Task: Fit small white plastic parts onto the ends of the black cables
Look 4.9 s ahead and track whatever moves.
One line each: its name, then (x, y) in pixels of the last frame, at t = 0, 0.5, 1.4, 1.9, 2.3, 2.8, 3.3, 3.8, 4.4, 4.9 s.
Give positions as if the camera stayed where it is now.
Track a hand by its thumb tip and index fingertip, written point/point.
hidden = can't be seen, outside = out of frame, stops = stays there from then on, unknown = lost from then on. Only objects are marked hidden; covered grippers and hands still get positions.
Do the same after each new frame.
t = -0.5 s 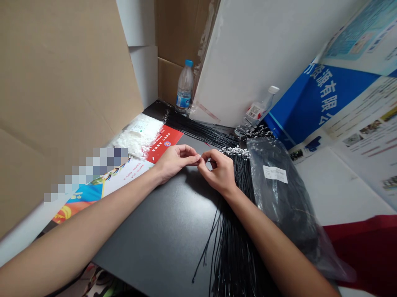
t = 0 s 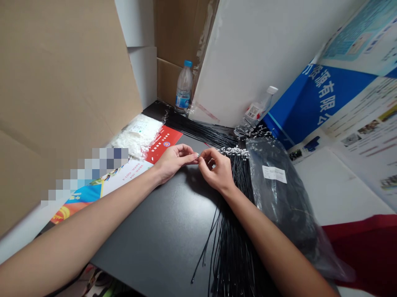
left hand: (201, 155)/(192, 154) (203, 156)/(190, 156) (201, 160)/(191, 157) (203, 159)/(193, 157) (198, 157)/(195, 153) (199, 159)/(198, 155) (201, 160)/(199, 157) (201, 158)/(198, 155) (200, 158)/(198, 160) (203, 156)/(200, 159)

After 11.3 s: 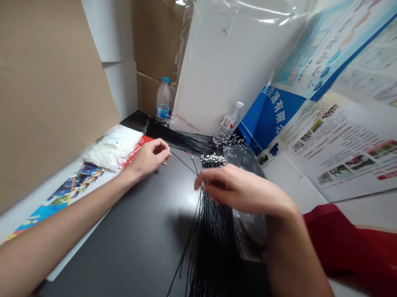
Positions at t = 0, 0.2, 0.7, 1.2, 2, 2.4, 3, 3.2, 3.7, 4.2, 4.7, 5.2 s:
thin black cable: (197, 176) (204, 194) (206, 198) hidden hidden hidden hidden hidden hidden hidden hidden hidden
small white plastic part: (169, 151) (193, 154) hidden hidden hidden hidden hidden hidden hidden hidden hidden hidden
left hand: (172, 152)/(169, 153) (193, 155)/(193, 155) (212, 158)/(213, 153) (209, 182)/(205, 170) stops
right hand: (206, 187)/(196, 190) (220, 210)/(222, 222) (256, 208)/(250, 205) (230, 185)/(229, 189) (225, 162)/(224, 163) (227, 164)/(226, 165) (228, 158)/(228, 157) (228, 160)/(225, 160) (224, 163)/(222, 165) (224, 156)/(221, 155) (222, 161)/(220, 161) (222, 162)/(220, 161)

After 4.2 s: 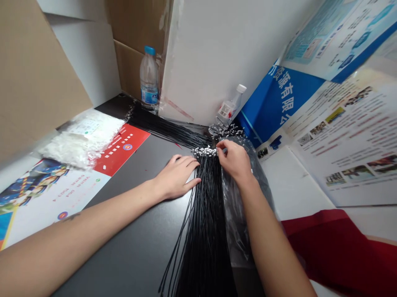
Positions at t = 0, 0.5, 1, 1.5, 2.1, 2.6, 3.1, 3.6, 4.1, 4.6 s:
left hand: (201, 178)/(200, 166) (200, 179)/(200, 167) (200, 179)/(199, 167) (200, 179)/(199, 167) (200, 179)/(199, 167) (200, 179)/(200, 167) (200, 179)/(199, 167) (200, 179)/(200, 167) (197, 171)/(198, 163) (198, 157)/(197, 157)
right hand: (220, 149)/(216, 148) (217, 156)/(215, 156) (217, 157)/(215, 155) (221, 152)/(219, 150) (215, 155)/(212, 154) (216, 152)/(214, 152) (213, 156)/(212, 157) (213, 156)/(212, 156) (216, 149)/(216, 149) (215, 149)/(213, 151)

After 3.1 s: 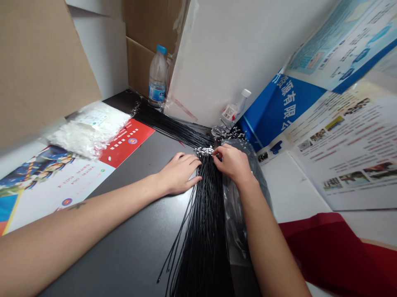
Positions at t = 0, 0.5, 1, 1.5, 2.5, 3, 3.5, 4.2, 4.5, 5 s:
left hand: (202, 177)/(202, 166) (202, 177)/(203, 166) (200, 169)/(201, 161) (201, 156)/(200, 156) (202, 151)/(200, 153) (200, 151)/(199, 149) (209, 183)/(207, 167) (191, 184)/(190, 168) stops
right hand: (215, 156)/(214, 156) (215, 155)/(215, 156) (220, 149)/(219, 149) (219, 149)/(216, 151) (221, 149)/(218, 151) (223, 150)/(221, 151) (221, 147)/(222, 151) (171, 130)/(172, 126) (156, 117)/(157, 112) (157, 109)/(159, 113)

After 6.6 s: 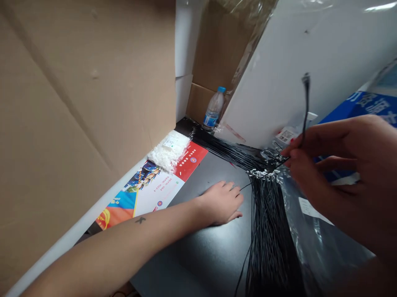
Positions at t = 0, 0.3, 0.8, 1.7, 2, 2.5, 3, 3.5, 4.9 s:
thin black cable: (287, 160) (304, 139) (324, 146) (268, 158) (264, 160) (259, 164) (250, 169) (242, 163) (308, 205)
small white plastic part: hidden hidden hidden (250, 153) (239, 155) (237, 158) (246, 170) (238, 163) (241, 177)
left hand: (243, 216)/(239, 200) (209, 181)/(211, 183) (182, 172)/(185, 178) (259, 151)/(247, 152) (244, 153)/(237, 153) (240, 156)/(234, 157) (251, 169)/(242, 171) (243, 162)/(235, 162) (249, 176)/(238, 177)
right hand: (298, 157)/(292, 142) (316, 157)/(310, 154) (348, 151)/(321, 158) (300, 163)/(280, 165) (267, 162)/(273, 173) (262, 172)/(263, 177) (268, 174)/(261, 179) (253, 165)/(247, 168) (241, 182)/(236, 183)

